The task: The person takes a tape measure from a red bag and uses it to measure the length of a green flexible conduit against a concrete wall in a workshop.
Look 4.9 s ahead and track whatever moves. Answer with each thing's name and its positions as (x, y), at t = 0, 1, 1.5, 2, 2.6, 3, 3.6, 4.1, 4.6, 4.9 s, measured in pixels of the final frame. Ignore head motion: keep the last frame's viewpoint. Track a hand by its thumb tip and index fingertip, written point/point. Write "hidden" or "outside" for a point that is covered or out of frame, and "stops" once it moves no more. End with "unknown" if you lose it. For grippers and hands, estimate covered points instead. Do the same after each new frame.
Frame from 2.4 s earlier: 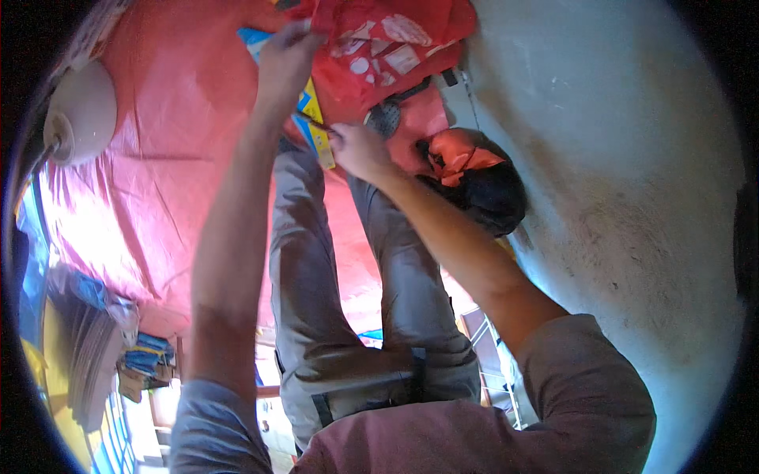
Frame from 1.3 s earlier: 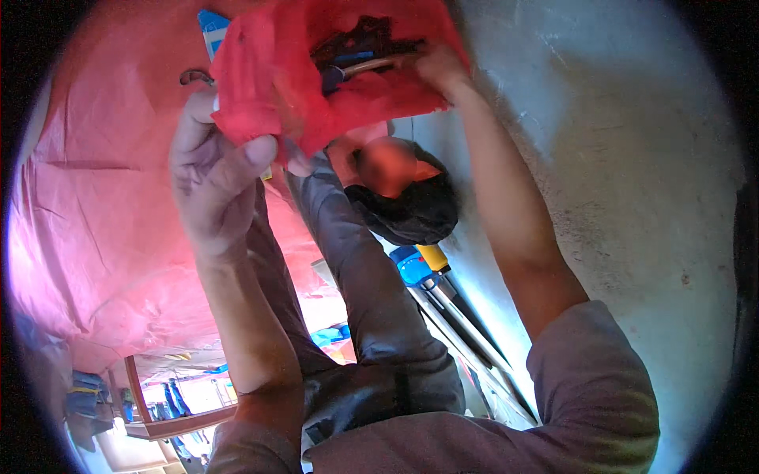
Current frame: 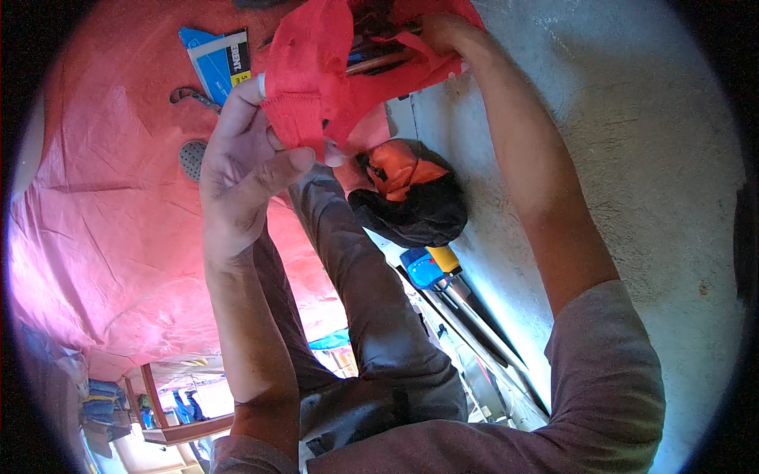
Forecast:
orange and black tape-measure-like reel: hidden hidden (506, 234) outside outside outside outside outside outside outside
left hand: (305, 151)/(283, 68) (316, 155)/(305, 81) (289, 269)/(272, 237) outside outside outside/(280, 473) outside/(247, 467) outside outside outside
right hand: (413, 38)/(410, 31) (409, 50)/(413, 36) (534, 257)/(501, 221) outside outside outside outside outside outside outside

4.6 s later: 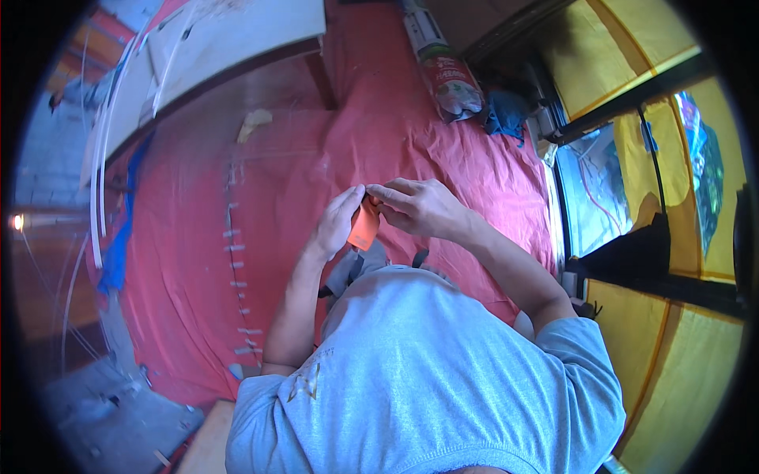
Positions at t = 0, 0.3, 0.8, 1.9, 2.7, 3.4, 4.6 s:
orange and black tape-measure-like reel: (365, 222) (354, 120) (365, 18) outside outside outside outside
small orange cap: (372, 198) (388, 96) (384, 1) outside outside outside outside
left hand: (357, 186)/(377, 196) (349, 88)/(369, 107) outside/(376, 14) outside outside outside outside
right hand: (392, 212)/(378, 192) (391, 111)/(391, 88) (392, 4)/outside outside outside outside outside

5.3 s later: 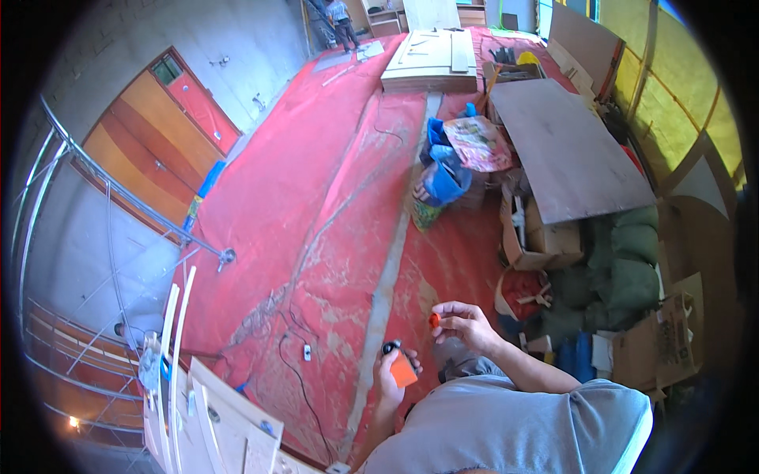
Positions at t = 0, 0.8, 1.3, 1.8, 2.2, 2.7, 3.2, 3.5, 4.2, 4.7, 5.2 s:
orange and black tape-measure-like reel: (400, 366) (333, 240) (320, 164) (317, 133) (327, 104) (360, 71) (392, 47) (407, 39) (444, 28) (461, 18) (484, 20)
small orange cap: (434, 320) (336, 190) (354, 146) (338, 114) (349, 98) (386, 76) (416, 60) (411, 35) hidden hidden hidden
left hand: (393, 351)/(399, 344) (328, 228)/(339, 230) (322, 155)/(330, 156) (320, 127)/(324, 127) (329, 98)/(333, 99) (364, 68)/(367, 70) (396, 44)/(400, 47) (409, 35)/(413, 40) (445, 26)/(450, 30) (462, 16)/(464, 18) (486, 18)/(488, 21)
right hand: (443, 320)/(434, 311) (340, 188)/(335, 190) (358, 146)/(357, 143) (342, 112)/(340, 112) (350, 96)/(350, 98) (430, 147)/(429, 149) (413, 59)/(419, 61) (409, 35)/(412, 35) (445, 29)/(450, 29) (487, 17)/(488, 20) (507, 30)/(507, 32)

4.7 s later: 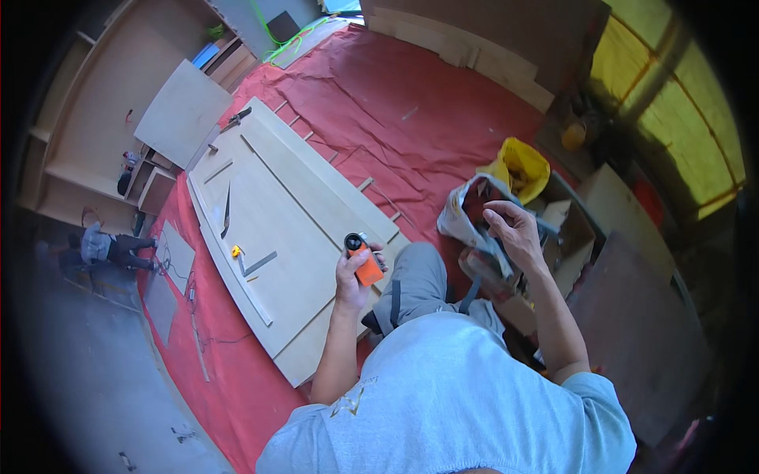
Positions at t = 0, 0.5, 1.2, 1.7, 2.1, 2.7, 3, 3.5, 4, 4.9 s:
orange and black tape-measure-like reel: (364, 261) (391, 151) (362, 47) (324, 36) (319, 33) outside outside outside outside outside
left hand: (363, 253)/(366, 240) (393, 142)/(396, 139) (363, 40)/(369, 43) (323, 32)/(326, 34) (315, 30)/(319, 32) outside outside outside outside outside
right hand: (488, 213)/(486, 211) (504, 164)/(500, 165) (462, 168)/(459, 170) (437, 86)/(438, 86) (382, 23)/(385, 26) (387, 78)/(387, 81) (389, 68)/(388, 70) (383, 52)/(385, 54) (339, 74)/(339, 75) (352, 69)/(350, 74)

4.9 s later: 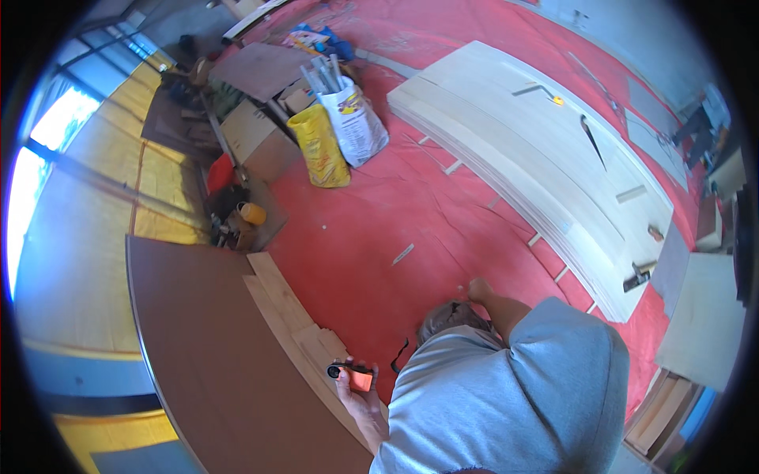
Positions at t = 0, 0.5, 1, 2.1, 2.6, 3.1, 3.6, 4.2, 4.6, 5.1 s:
orange and black tape-measure-like reel: (353, 377) (353, 401) (370, 437) (489, 473) outside outside outside outside outside hidden
left hand: (342, 374)/(341, 365) (342, 401)/(339, 394) (357, 439)/(356, 434) outside outside outside outside outside outside unknown
right hand: (465, 291)/(470, 289) (446, 278)/(450, 280) (414, 293)/(417, 293) (465, 303)/(466, 304) (412, 402)/(411, 401) outside unknown

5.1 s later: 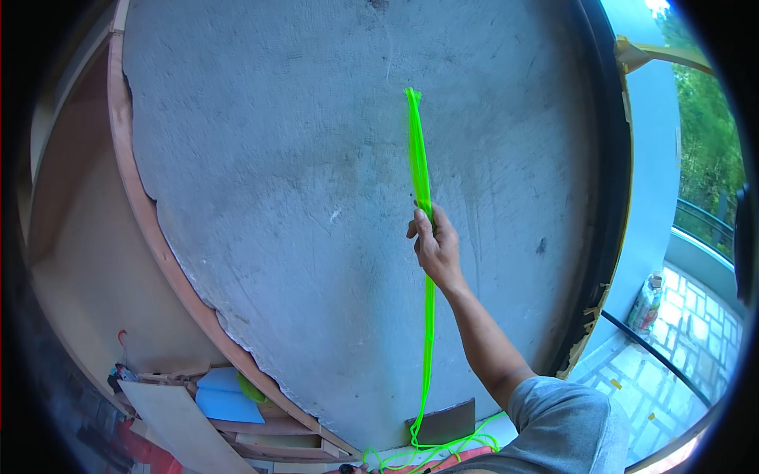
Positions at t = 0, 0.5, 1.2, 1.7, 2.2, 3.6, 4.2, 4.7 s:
orange and black tape-measure-like reel: (347, 469) outside (357, 446) (364, 378) (416, 202) (456, 90) (457, 93) (445, 107)
green flexible conduit: (429, 290) (435, 296) (468, 339) (562, 332) (613, 270) (680, 221) (682, 212) (681, 188)
left hand: (354, 460)/(354, 455) (356, 463)/(356, 458) (358, 438)/(359, 429) (369, 367)/(377, 358) (431, 173)/(426, 189) (468, 60)/(471, 64) (473, 58)/(468, 77) (459, 72)/(451, 88)
right hand: (420, 213)/(414, 210) (426, 213)/(424, 211) (466, 303)/(463, 303) (556, 287)/(554, 287) (610, 223)/(606, 232) (668, 164)/(669, 180) (663, 150)/(655, 157) (654, 96)/(645, 88)

